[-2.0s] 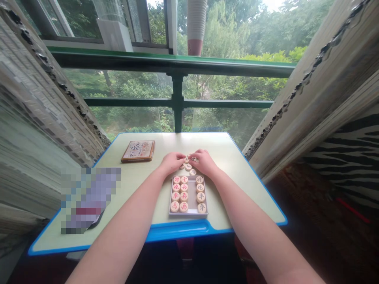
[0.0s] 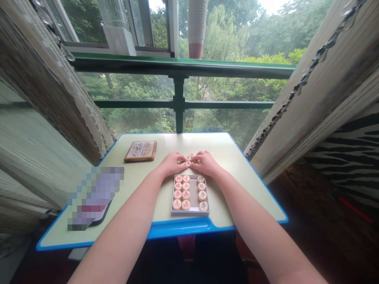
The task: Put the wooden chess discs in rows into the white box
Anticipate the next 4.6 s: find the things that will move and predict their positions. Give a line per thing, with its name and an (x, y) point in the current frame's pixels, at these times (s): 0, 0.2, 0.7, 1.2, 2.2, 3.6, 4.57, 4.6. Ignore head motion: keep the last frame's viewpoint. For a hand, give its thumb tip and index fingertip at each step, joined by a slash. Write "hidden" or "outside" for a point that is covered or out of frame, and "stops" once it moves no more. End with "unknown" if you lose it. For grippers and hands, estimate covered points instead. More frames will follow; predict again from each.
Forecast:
wooden chess disc with black character: (188, 163) (188, 163) (189, 164) (190, 162) (198, 166) (203, 206) stops
left hand: (189, 166)/(188, 162) (189, 166)/(187, 163) (189, 167)/(188, 163) (190, 165)/(188, 162) (198, 170)/(196, 167) (205, 215)/(202, 206) (202, 212)/(201, 208) (202, 212)/(201, 208)
right hand: (190, 164)/(190, 162) (191, 163)/(191, 162) (192, 167)/(191, 163) (192, 165)/(191, 161) (198, 170)/(198, 165) (205, 212)/(204, 205) stops

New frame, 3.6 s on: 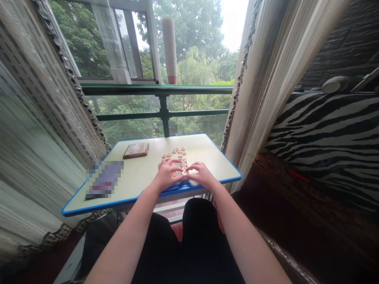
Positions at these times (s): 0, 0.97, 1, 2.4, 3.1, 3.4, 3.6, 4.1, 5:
left hand: (185, 176)/(183, 173) (183, 175)/(183, 174) (183, 175)/(183, 174) (179, 165)/(180, 163) (174, 145)/(177, 144) (172, 147)/(174, 146) (176, 148)/(177, 146) (177, 150)/(178, 149) (178, 157)/(178, 156)
right hand: (185, 175)/(185, 172) (187, 175)/(185, 172) (187, 175)/(185, 172) (188, 166)/(186, 166) (184, 151)/(184, 149) (184, 151)/(185, 151) (182, 149)/(183, 149) (179, 150)/(178, 149) (179, 155)/(179, 156)

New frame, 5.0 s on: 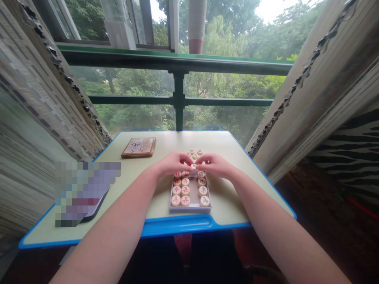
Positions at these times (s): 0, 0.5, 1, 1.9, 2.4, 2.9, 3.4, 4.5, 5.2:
wooden chess disc with black character: (194, 166) (193, 169) (193, 167) (193, 173) stops
left hand: (194, 170)/(193, 166) (192, 172)/(193, 169) (194, 173)/(193, 168) (191, 172)/(191, 170) (191, 172)/(191, 171) (191, 169)/(192, 169) (189, 168)/(191, 168) (188, 168)/(189, 170) (183, 159)/(187, 155)
right hand: (197, 166)/(195, 166) (197, 170)/(195, 168) (196, 171)/(195, 168) (194, 176)/(193, 172) (193, 177)/(193, 172) (193, 179)/(191, 177) (194, 179)/(190, 177) (194, 175)/(192, 173) (200, 160)/(197, 160)

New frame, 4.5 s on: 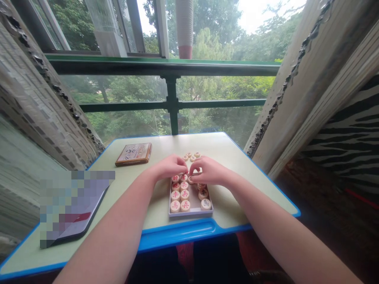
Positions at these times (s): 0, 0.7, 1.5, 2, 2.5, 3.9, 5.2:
wooden chess disc with black character: hidden hidden hidden hidden hidden (189, 155) (192, 178)
left hand: (186, 171)/(187, 173) (180, 162)/(185, 158) (181, 159)/(182, 152) (183, 157)/(183, 153) (181, 159)/(183, 153) (192, 155)/(188, 147) (189, 174)/(191, 173)
right hand: (193, 177)/(191, 176) (198, 162)/(195, 163) (201, 158)/(195, 155) (199, 157)/(195, 156) (198, 159)/(194, 157) (193, 156)/(191, 152) (195, 177)/(193, 174)

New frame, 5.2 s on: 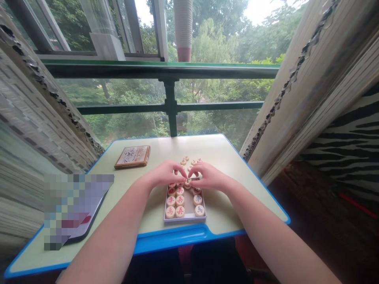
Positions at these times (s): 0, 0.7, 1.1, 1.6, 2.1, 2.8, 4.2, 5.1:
left hand: (185, 180)/(186, 179) (181, 177)/(187, 182) (181, 180)/(187, 185) (179, 179)/(186, 184) (179, 178)/(186, 183) (178, 169)/(183, 170) (179, 170)/(183, 170) (183, 169)/(184, 166)
right hand: (190, 183)/(189, 179) (190, 185)/(187, 181) (191, 184)/(187, 181) (191, 184)/(186, 182) (192, 183)/(186, 181) (200, 165)/(198, 163) (194, 171)/(191, 166) (199, 169)/(196, 166)

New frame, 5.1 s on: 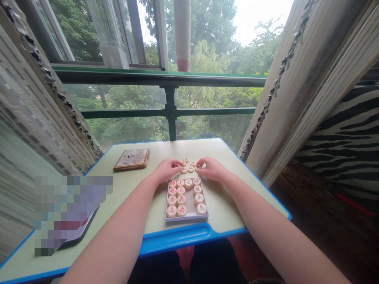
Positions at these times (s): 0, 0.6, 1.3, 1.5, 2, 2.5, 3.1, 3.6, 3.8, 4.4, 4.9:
wooden chess disc with black character: hidden (192, 164) (189, 158) (191, 159) (190, 158) (192, 159) (193, 160) (192, 162) (193, 173) (190, 181) (190, 183)
left hand: (183, 169)/(184, 167) (186, 172)/(183, 167) (190, 164)/(190, 157) (191, 164)/(190, 157) (189, 160)/(193, 156) (191, 157)/(194, 160) (192, 160)/(193, 162) (190, 163)/(194, 166) (191, 174)/(194, 166) (188, 184)/(190, 179) (189, 186)/(188, 182)
right hand: (199, 169)/(197, 166) (194, 164)/(193, 162) (191, 161)/(191, 158) (193, 160)/(191, 157) (191, 161)/(193, 157) (191, 163)/(195, 158) (190, 164)/(194, 158) (193, 168)/(194, 162) (193, 176)/(196, 171) (191, 183)/(191, 180) (189, 186)/(190, 182)

